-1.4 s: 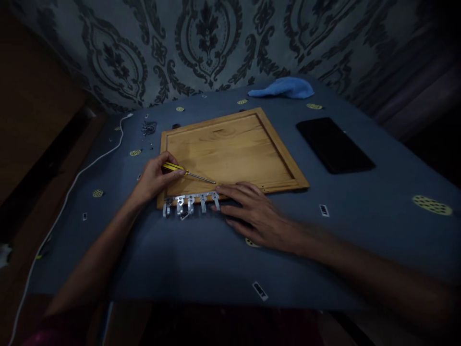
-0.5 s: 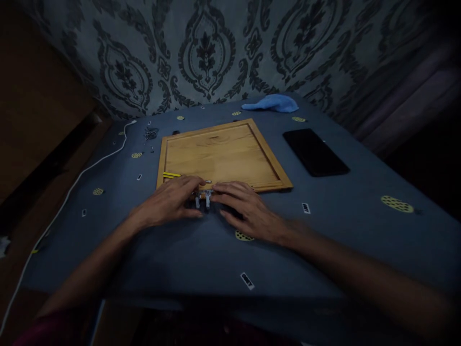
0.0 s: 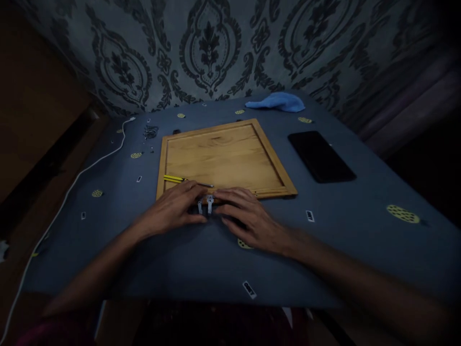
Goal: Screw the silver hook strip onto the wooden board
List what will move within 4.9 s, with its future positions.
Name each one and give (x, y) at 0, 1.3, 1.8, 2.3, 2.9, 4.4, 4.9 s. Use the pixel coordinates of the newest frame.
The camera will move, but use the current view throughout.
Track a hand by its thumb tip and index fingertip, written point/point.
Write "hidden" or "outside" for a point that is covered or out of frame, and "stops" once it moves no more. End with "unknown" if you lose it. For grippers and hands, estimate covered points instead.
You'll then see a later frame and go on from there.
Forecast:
silver hook strip: (199, 204) (199, 202) (197, 201) (197, 201) (189, 202) (201, 201) (202, 203)
left hand: (206, 217)/(210, 194) (210, 219)/(210, 197) (208, 221)/(210, 191) (203, 218)/(208, 183) (198, 217)/(204, 180) (218, 217)/(211, 197) (216, 214)/(210, 197)
right hand: (223, 217)/(215, 214) (221, 216)/(207, 206) (217, 216)/(200, 200) (217, 219)/(205, 207) (218, 217)/(206, 209) (226, 213)/(215, 212) (225, 215)/(213, 212)

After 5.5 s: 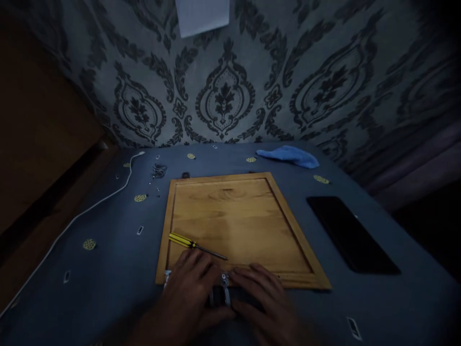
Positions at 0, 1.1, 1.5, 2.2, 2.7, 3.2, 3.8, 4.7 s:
silver hook strip: (215, 286) (198, 276) (197, 280) (210, 286) (209, 287) (209, 288) stops

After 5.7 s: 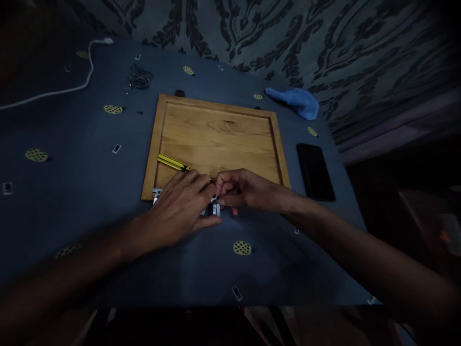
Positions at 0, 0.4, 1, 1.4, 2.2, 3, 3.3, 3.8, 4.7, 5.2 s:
right hand: (215, 206)/(218, 196) (213, 204)/(219, 195) (213, 208)/(220, 196) (212, 209)/(219, 197) (211, 210)/(220, 197) (227, 220)/(216, 215) (227, 218)/(215, 213) (229, 219)/(216, 212) (232, 217)/(220, 210) (233, 217)/(220, 210)

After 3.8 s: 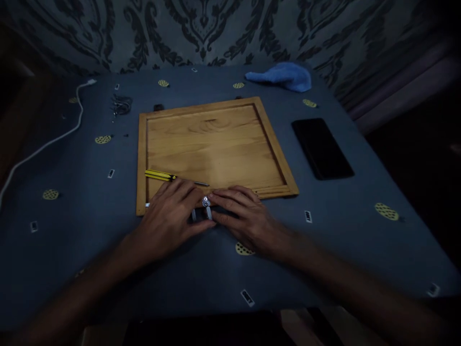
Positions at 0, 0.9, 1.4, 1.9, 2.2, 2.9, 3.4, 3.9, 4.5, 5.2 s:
yellow and black screwdriver: (176, 178) (176, 178) (176, 178) (176, 178) (176, 178) (176, 178) (176, 178) (174, 178) (173, 179) (173, 190)
silver hook strip: (194, 208) (195, 207) (195, 207) (195, 206) (195, 206) (194, 207) (193, 207) (179, 207) stops
left hand: (212, 220)/(208, 198) (213, 220)/(206, 200) (212, 220)/(203, 201) (213, 220)/(205, 200) (213, 220)/(203, 201) (212, 219)/(204, 201) (215, 218)/(203, 198) (166, 178)/(173, 174) (165, 180)/(171, 179) (176, 189)/(165, 178)

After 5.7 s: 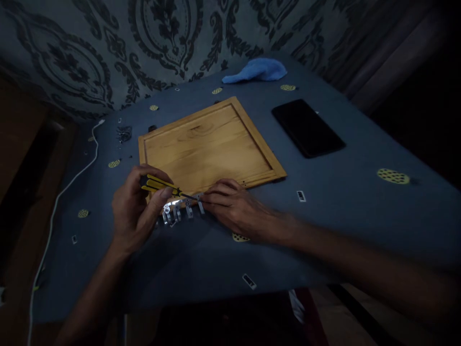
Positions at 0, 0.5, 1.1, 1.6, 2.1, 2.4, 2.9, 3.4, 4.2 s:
left hand: (171, 183)/(167, 181) (176, 188)/(172, 184) (180, 188)/(173, 171) (183, 189)/(180, 167) (179, 188)/(175, 164) (181, 187)/(174, 166) (183, 194)/(160, 167) (182, 195)/(161, 166) (183, 194)/(165, 167)

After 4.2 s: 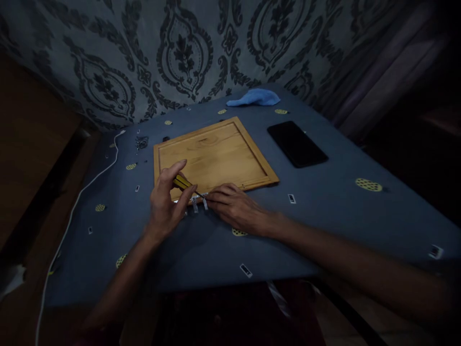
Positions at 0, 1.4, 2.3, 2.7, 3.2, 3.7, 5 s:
left hand: (194, 186)/(185, 162) (190, 186)/(181, 162) (196, 187)/(194, 165) (194, 184)/(194, 160) (197, 182)/(195, 158) (192, 186)/(188, 160) (196, 188)/(189, 162)

